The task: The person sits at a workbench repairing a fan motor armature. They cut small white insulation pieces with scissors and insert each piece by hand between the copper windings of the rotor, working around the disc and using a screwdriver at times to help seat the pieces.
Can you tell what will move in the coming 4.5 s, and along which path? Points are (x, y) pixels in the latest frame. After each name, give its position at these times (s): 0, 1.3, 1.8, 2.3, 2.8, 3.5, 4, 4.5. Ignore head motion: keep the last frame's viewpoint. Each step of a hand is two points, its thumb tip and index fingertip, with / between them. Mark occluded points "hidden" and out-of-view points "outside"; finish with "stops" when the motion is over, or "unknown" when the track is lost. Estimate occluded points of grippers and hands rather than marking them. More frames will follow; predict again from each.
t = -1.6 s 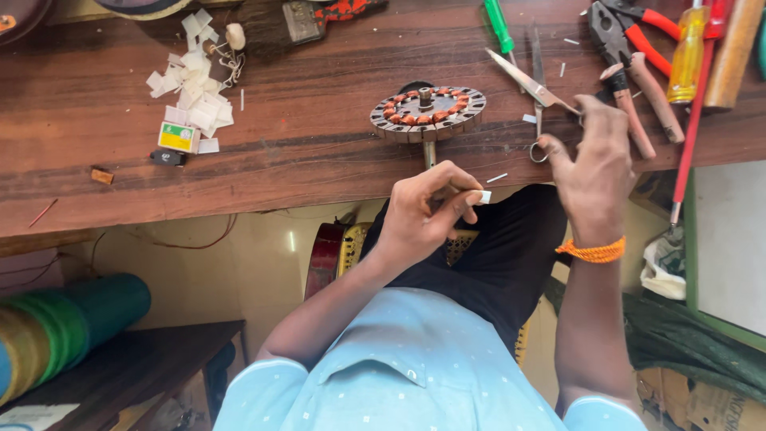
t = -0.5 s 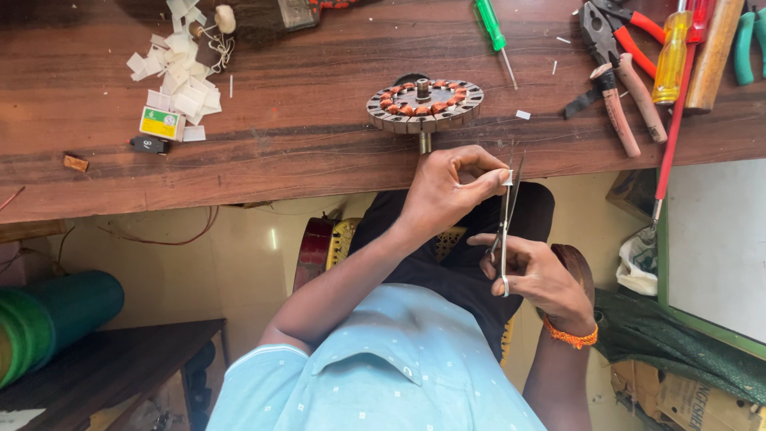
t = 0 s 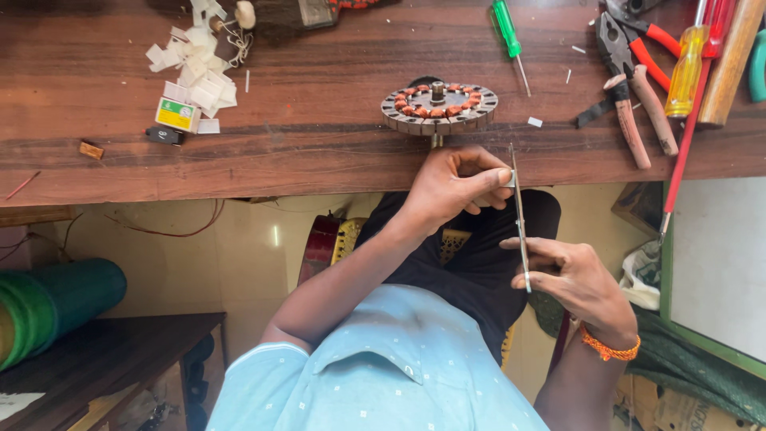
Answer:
steel scissors: (521, 221) (576, 99) stops
copper-wound fan armature: (438, 108) (438, 108) (438, 108) (446, 106) (440, 94) (449, 90) (452, 91) (448, 99)
small white insulation piece: (510, 178) (486, 236) (509, 222) (535, 207) (458, 121) (470, 122) (477, 99) (472, 101)
left hand: (504, 173)/(507, 176) (487, 249)/(487, 231) (483, 234)/(475, 225) (426, 122)/(455, 62) (438, 110)/(425, 14) (446, 102)/(464, 56) (455, 103)/(467, 70) (459, 120)/(472, 72)
right hand: (519, 280)/(507, 250) (497, 231)/(495, 230) (477, 224)/(469, 225) (541, 212)/(533, 188) (465, 116)/(474, 118) (473, 113)/(489, 114) (482, 94)/(499, 94) (479, 102)/(483, 95)

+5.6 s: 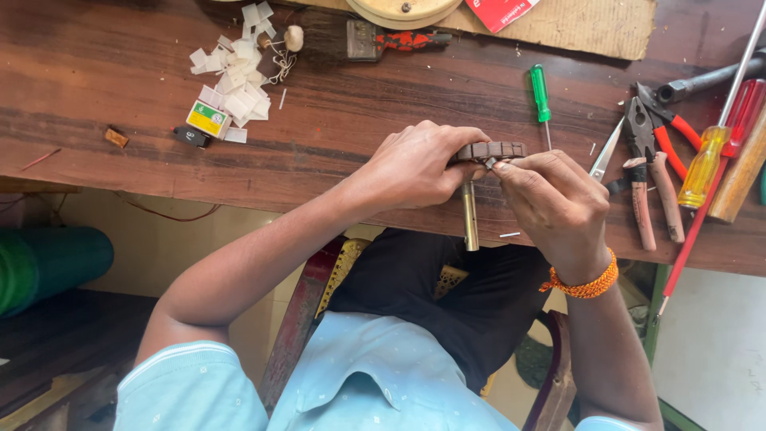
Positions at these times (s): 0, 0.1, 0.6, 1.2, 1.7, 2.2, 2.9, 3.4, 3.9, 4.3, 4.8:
copper-wound fan armature: (486, 153) (485, 152) (487, 149) (484, 144) (477, 162) (469, 180) (465, 191) (465, 196) (468, 197) (462, 202) (461, 202)
small white insulation piece: (491, 164) (488, 164) (489, 160) (486, 155) (486, 171) (479, 187) (472, 173) (469, 177) (471, 181) hidden hidden
left hand: (481, 172)/(489, 147) (480, 170)/(490, 149) (483, 169)/(493, 146) (480, 170)/(494, 142) (480, 184)/(472, 137) (481, 187)/(460, 163) (473, 206)/(458, 172) (475, 208)/(460, 178) (470, 213)/(460, 184) (461, 233)/(458, 205) (463, 237)/(457, 210)
right hand: (501, 173)/(502, 165) (501, 173)/(499, 163) (505, 174)/(489, 163) (490, 165)/(491, 161) (481, 177)/(502, 136) (477, 186)/(490, 154) (471, 204)/(487, 169) (469, 206)/(482, 178) (470, 212)/(489, 176) (465, 225)/(489, 183) (469, 220)/(481, 205)

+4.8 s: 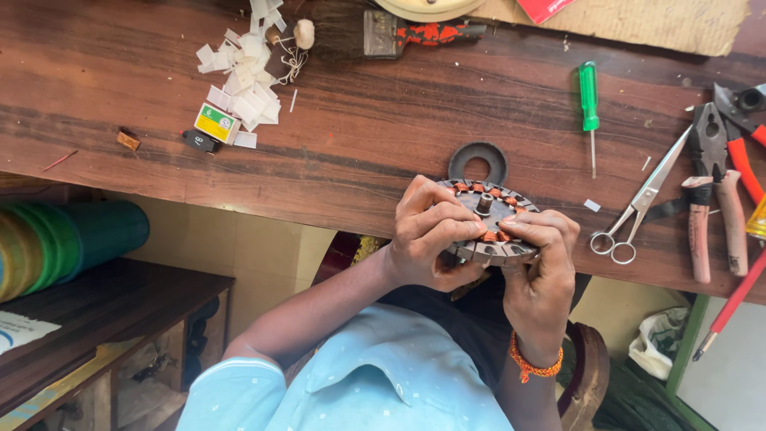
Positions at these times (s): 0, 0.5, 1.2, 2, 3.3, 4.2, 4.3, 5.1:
steel scissors: (643, 199) (643, 199) (643, 199) (643, 199) (643, 199) (643, 199) (643, 199) (632, 215)
copper-wound fan armature: (486, 219) (500, 214) (503, 184) (496, 177) (503, 182) (482, 184) stops
green-handled screwdriver: (590, 116) (590, 116) (590, 116) (607, 252) (562, 257) (520, 136) stops
left hand: (485, 257)/(480, 230) (497, 243)/(512, 214) (468, 201)/(497, 175) (483, 197)/(517, 180) (468, 219)/(502, 185) (293, 140)/(275, 125) (234, 146)/(227, 127) (307, 196)/(300, 193)
right hand: (493, 243)/(508, 225) (509, 225)/(532, 177) (600, 148)/(590, 128) (597, 259)/(614, 237) (531, 242)/(557, 240) (606, 175)/(610, 177) (607, 167)/(606, 162) (625, 248)/(640, 235)

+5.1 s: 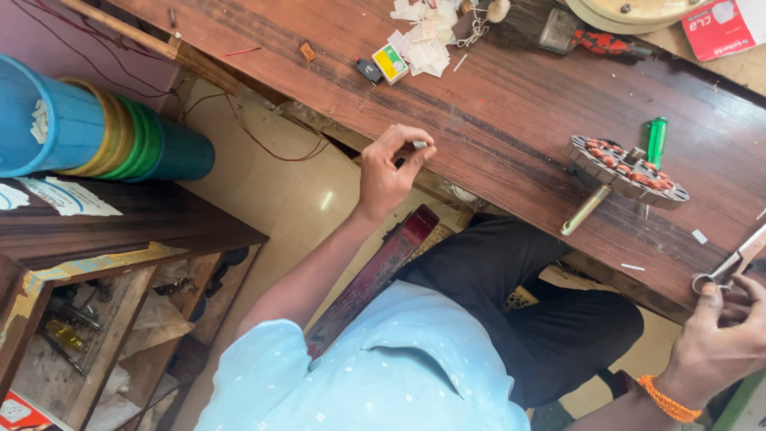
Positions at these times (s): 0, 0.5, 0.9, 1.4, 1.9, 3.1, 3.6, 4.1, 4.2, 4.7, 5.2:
steel scissors: (744, 254) (728, 293) (733, 368) (603, 303) (602, 283) (609, 281) (602, 279) outside outside (691, 327) (707, 300)
small white insulation piece: (420, 145) (425, 136) (444, 130) (591, 256) (605, 241) (608, 240) (607, 236) (602, 256) (588, 261) (577, 279) (580, 264)
left hand: (429, 153)/(426, 147) (423, 132)/(436, 117) (441, 129)/(448, 123) (603, 244)/(616, 240) (593, 235)/(606, 229) (618, 230)/(614, 231) (616, 223)/(613, 225) (606, 256)/(633, 251) (592, 275)/(641, 247) (578, 288)/(583, 275) (567, 261)/(609, 247)
right hand: (704, 304)/(724, 294) (679, 322)/(735, 305) (669, 352)/(685, 339) (536, 363)/(523, 307) (536, 346)/(525, 292) (549, 356)/(536, 291) (537, 348)/(533, 305) (641, 343)/(640, 286) (623, 313)/(641, 271) (577, 292)/(598, 286) (573, 277)/(598, 265)

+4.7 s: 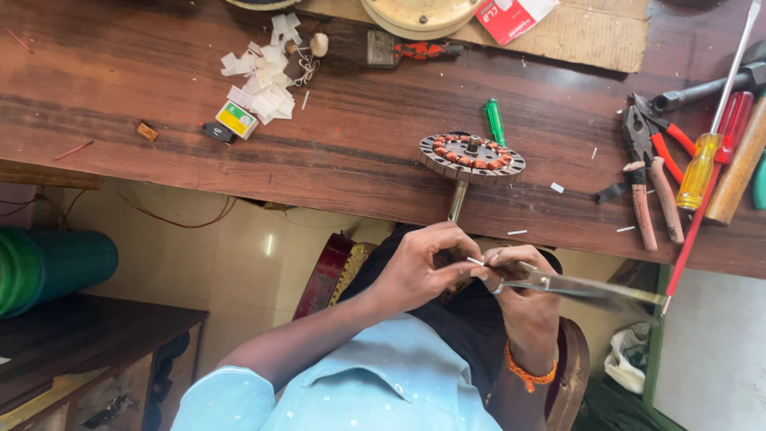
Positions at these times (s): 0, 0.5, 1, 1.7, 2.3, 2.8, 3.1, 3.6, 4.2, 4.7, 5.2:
steel scissors: (551, 284) (550, 258) (464, 253) (469, 253) (471, 251) (476, 249) (463, 260) (460, 262) (515, 255) (582, 175) (588, 173)
small white insulation piece: (475, 261) (470, 249) (459, 220) (463, 216) (458, 208) (458, 210) (463, 222) (460, 221) (466, 213) (456, 241) (467, 251)
left hand: (477, 270)/(476, 258) (456, 252)/(480, 230) (456, 213)/(458, 206) (459, 209)/(460, 203) (455, 197)/(457, 196) (453, 212)/(458, 192) (457, 218)/(458, 206) (452, 217)/(453, 215) (461, 208)/(464, 204) (448, 247)/(444, 241) (461, 254)/(462, 250)
right hand: (481, 272)/(496, 260) (472, 261)/(489, 242) (447, 335)/(428, 275) (454, 335)/(437, 272) (455, 321)/(446, 287) (449, 331)/(437, 272) (436, 336)/(432, 289) (436, 337)/(435, 299) (483, 296)/(488, 268) (582, 214)/(586, 196) (476, 253)/(481, 244)

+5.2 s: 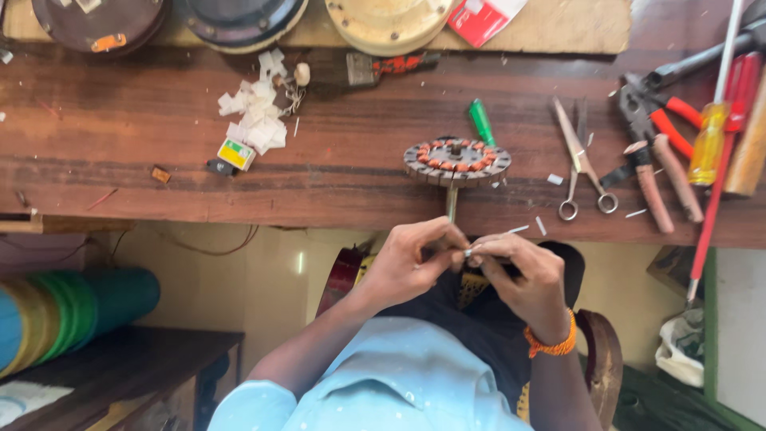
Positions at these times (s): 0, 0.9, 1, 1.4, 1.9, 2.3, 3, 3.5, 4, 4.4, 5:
small white insulation piece: (468, 253) (479, 234) (475, 232) (486, 237) (463, 237) (464, 242) (454, 233) (460, 232) (462, 287) (501, 248) (504, 174)
left hand: (462, 256)/(464, 252) (468, 245)/(464, 235) (474, 246)/(468, 231) (473, 244)/(471, 235) (464, 242)/(457, 231) (462, 244)/(457, 237) (447, 241)/(444, 236) (452, 242)/(450, 230) (455, 296)/(452, 286) (465, 252)/(474, 220) (459, 172)/(470, 106)
right hand: (477, 254)/(480, 244) (478, 230)/(473, 227) (483, 228)/(478, 225) (490, 226)/(497, 219) (464, 236)/(476, 234) (464, 237)/(474, 240) (463, 232)/(462, 228) (460, 239)/(463, 232) (474, 285)/(473, 280) (511, 252)/(509, 243) (511, 170)/(519, 172)

